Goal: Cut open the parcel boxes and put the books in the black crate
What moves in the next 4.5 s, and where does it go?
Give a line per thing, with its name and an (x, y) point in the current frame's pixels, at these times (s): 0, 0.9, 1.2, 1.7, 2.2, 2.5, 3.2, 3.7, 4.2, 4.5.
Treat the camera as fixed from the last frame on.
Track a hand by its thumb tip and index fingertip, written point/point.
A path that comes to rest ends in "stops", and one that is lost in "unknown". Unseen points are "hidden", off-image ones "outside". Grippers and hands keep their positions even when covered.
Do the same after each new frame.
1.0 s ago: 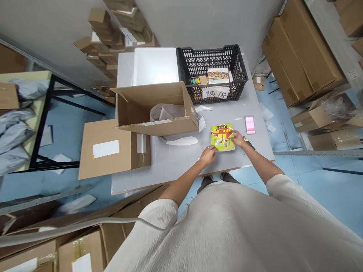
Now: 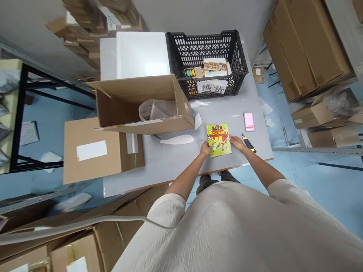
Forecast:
yellow-green picture book: (219, 140) (221, 128) (221, 130) (213, 133) (213, 136) (221, 132) (214, 133) (216, 131) (215, 126) (218, 117)
right hand: (229, 141)/(228, 138) (227, 134)/(230, 133) (223, 132)/(223, 132) (218, 136)/(217, 132) (224, 137)/(227, 136) (223, 135)/(229, 133) (212, 136)/(214, 137) (223, 140)/(226, 136) (225, 144)/(228, 138) (229, 134)/(232, 130)

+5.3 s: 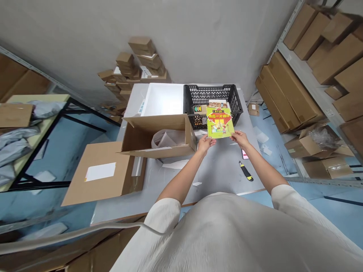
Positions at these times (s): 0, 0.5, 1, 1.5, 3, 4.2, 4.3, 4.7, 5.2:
yellow-green picture book: (220, 122) (220, 116) (215, 107) stops
open cardboard box with packing wrap: (159, 137) (159, 137) (159, 137) (159, 137) (174, 137) (170, 134) (161, 133) (99, 136) (4, 174)
left hand: (213, 134)/(212, 134) (212, 126)/(211, 126) (213, 131)/(209, 125) (210, 137)/(212, 133) (149, 162)/(137, 152) unknown
right hand: (228, 132)/(232, 132) (228, 124)/(231, 124) (228, 131)/(229, 128) (223, 136)/(222, 134) (191, 154)/(194, 146) (196, 159)/(198, 147) (186, 160)/(188, 145) (112, 165)/(115, 147) outside/(10, 169)

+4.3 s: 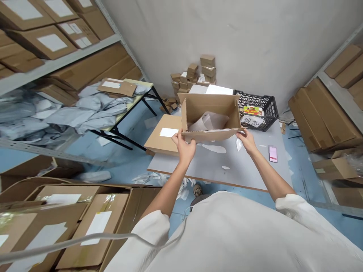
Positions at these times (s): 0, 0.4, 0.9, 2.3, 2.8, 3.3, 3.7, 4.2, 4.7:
open cardboard box with packing wrap: (210, 118) (174, 110) (120, 119) (150, 140) stops
taped cardboard box with white labels: (165, 134) (165, 134) (165, 134) (173, 136) (176, 137) (187, 139) (205, 145) (225, 148) (226, 149)
right hand: (235, 133)/(236, 126) (194, 121)/(195, 112) (136, 121)/(142, 110) (182, 145)/(182, 142) (184, 145)/(184, 144) (196, 147)/(196, 148) (216, 153)/(216, 156) (237, 157)/(236, 157) (227, 168)/(228, 156)

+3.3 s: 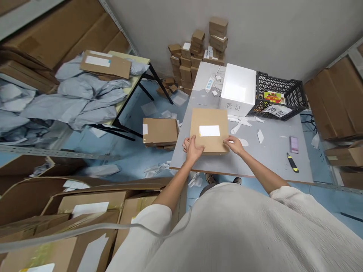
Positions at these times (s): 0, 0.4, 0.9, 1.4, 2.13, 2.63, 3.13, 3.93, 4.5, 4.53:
taped cardboard box with white labels: (209, 131) (233, 139) (255, 142) (253, 142) (253, 142) (254, 141) (256, 142) (255, 144) (262, 134) (263, 135)
left hand: (203, 147)/(196, 136) (225, 152)/(218, 142) (244, 158)/(240, 148) (244, 140)/(243, 133) (245, 133)/(244, 124) (240, 139)/(233, 131) (238, 147)/(232, 140) (240, 133)/(233, 123) (244, 121)/(236, 114) (244, 121)/(236, 114)
right hand: (225, 141)/(224, 143) (246, 148)/(245, 150) (265, 150)/(263, 150) (253, 161)/(252, 149) (257, 163)/(255, 149) (267, 153)/(272, 141) (273, 145)/(273, 140) (270, 137)/(271, 130) (284, 128)/(283, 127) (285, 128)/(283, 127)

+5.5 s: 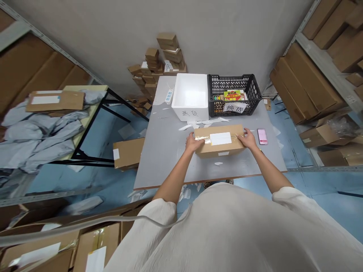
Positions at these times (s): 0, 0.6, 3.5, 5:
right hand: (236, 135)/(243, 128) (237, 139)/(241, 125) (237, 129)/(242, 123) (243, 137)/(245, 135)

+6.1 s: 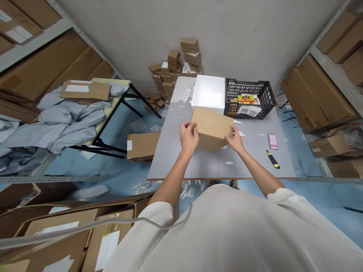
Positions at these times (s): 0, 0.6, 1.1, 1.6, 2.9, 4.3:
taped cardboard box with white labels: (212, 129) (237, 134) (234, 133) (220, 130) (233, 137) (231, 136)
left hand: (197, 129)/(197, 125) (222, 134)/(224, 132) (245, 138)/(246, 134) (220, 129)/(219, 122) (212, 138)/(211, 132) (231, 141)/(230, 134)
right hand: (225, 135)/(230, 126) (251, 132)/(257, 124) (256, 129)/(253, 126) (238, 133)/(237, 128) (247, 139)/(251, 132) (270, 162)/(271, 160)

